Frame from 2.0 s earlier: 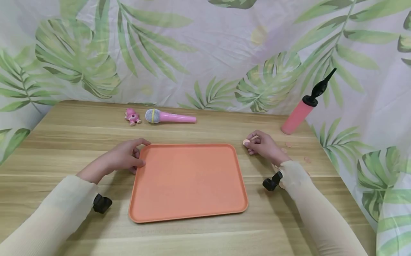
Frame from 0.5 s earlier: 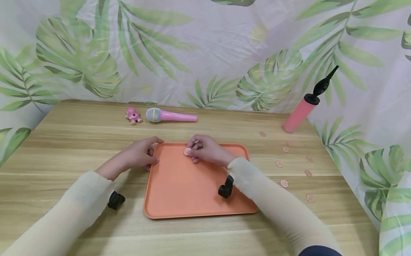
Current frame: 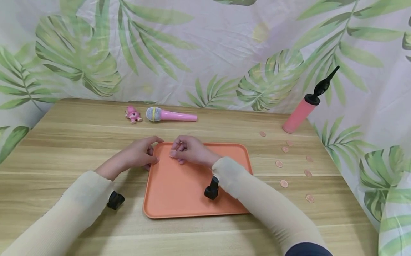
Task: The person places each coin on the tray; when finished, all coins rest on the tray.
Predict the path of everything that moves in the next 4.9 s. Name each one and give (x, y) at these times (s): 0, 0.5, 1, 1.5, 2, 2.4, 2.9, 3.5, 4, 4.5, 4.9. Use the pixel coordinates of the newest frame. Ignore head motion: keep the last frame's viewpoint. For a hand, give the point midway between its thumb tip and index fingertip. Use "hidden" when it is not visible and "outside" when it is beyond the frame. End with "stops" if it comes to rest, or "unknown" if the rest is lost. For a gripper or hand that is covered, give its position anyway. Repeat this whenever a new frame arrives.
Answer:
pink coin: (263, 134) (263, 134) (263, 134) (263, 134) (263, 134) (263, 134) (262, 134) (262, 134) (264, 133) (253, 132) (234, 130)
right hand: (165, 152) (164, 153) (164, 154) (165, 153) (189, 144) (222, 132) (252, 131) (254, 134) (255, 132) (245, 132) (227, 131)

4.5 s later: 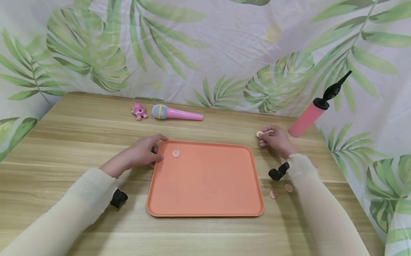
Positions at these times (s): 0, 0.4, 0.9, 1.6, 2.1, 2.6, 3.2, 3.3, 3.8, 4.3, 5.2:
pink coin: (259, 134) (240, 131) (208, 143) (192, 152) stops
pink coin: (284, 167) (284, 167) (284, 167) (284, 167) (284, 167) (284, 167) (284, 167) (284, 167) (284, 166) (284, 166) (278, 157)
right hand: (251, 133) (233, 131) (201, 142) (184, 150) (183, 152) (183, 152) (216, 146) (226, 148) (267, 158) (274, 166) (269, 158)

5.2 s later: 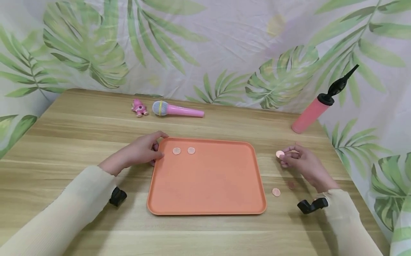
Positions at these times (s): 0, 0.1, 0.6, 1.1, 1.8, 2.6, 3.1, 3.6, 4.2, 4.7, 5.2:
pink coin: (280, 154) (275, 152) (239, 148) (211, 149) (206, 151) stops
pink coin: (294, 150) (294, 150) (294, 150) (294, 150) (294, 150) (294, 150) (293, 150) (293, 150) (294, 150) (295, 150) (267, 145)
right hand: (271, 155) (266, 153) (232, 148) (204, 148) (199, 151) (218, 144) (268, 144) (284, 147) (285, 150) (285, 147) (259, 144)

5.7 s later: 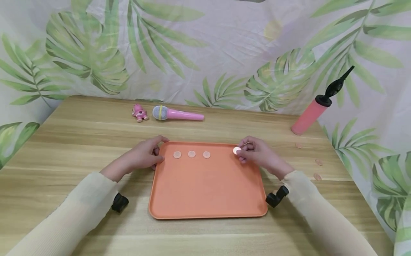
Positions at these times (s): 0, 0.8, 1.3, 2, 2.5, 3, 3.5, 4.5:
pink coin: (237, 151) (223, 154) stops
right hand: (230, 150) (214, 153) (214, 153) (214, 153) (218, 151) (256, 140) (288, 144) (291, 144)

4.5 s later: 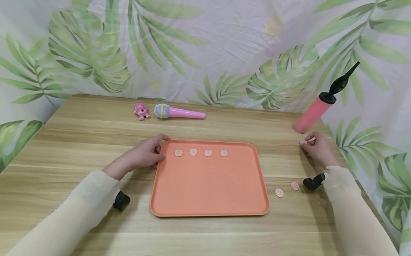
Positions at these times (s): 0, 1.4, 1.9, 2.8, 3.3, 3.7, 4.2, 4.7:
pink coin: (302, 144) (262, 141) (243, 149) (239, 153) stops
right hand: (294, 142) (253, 142) (235, 148) (231, 153) (231, 153) (232, 152) (249, 153) (266, 179)

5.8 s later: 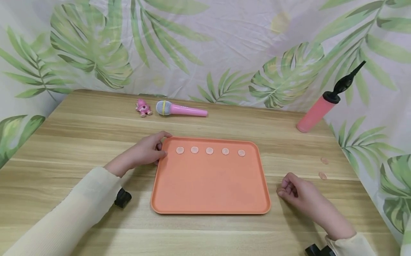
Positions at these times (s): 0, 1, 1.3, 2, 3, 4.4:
pink coin: (280, 191) (239, 181) (217, 175) (192, 167) (178, 168) (179, 169)
right hand: (272, 189) (230, 180) (209, 174) (184, 167) (171, 167) (182, 166)

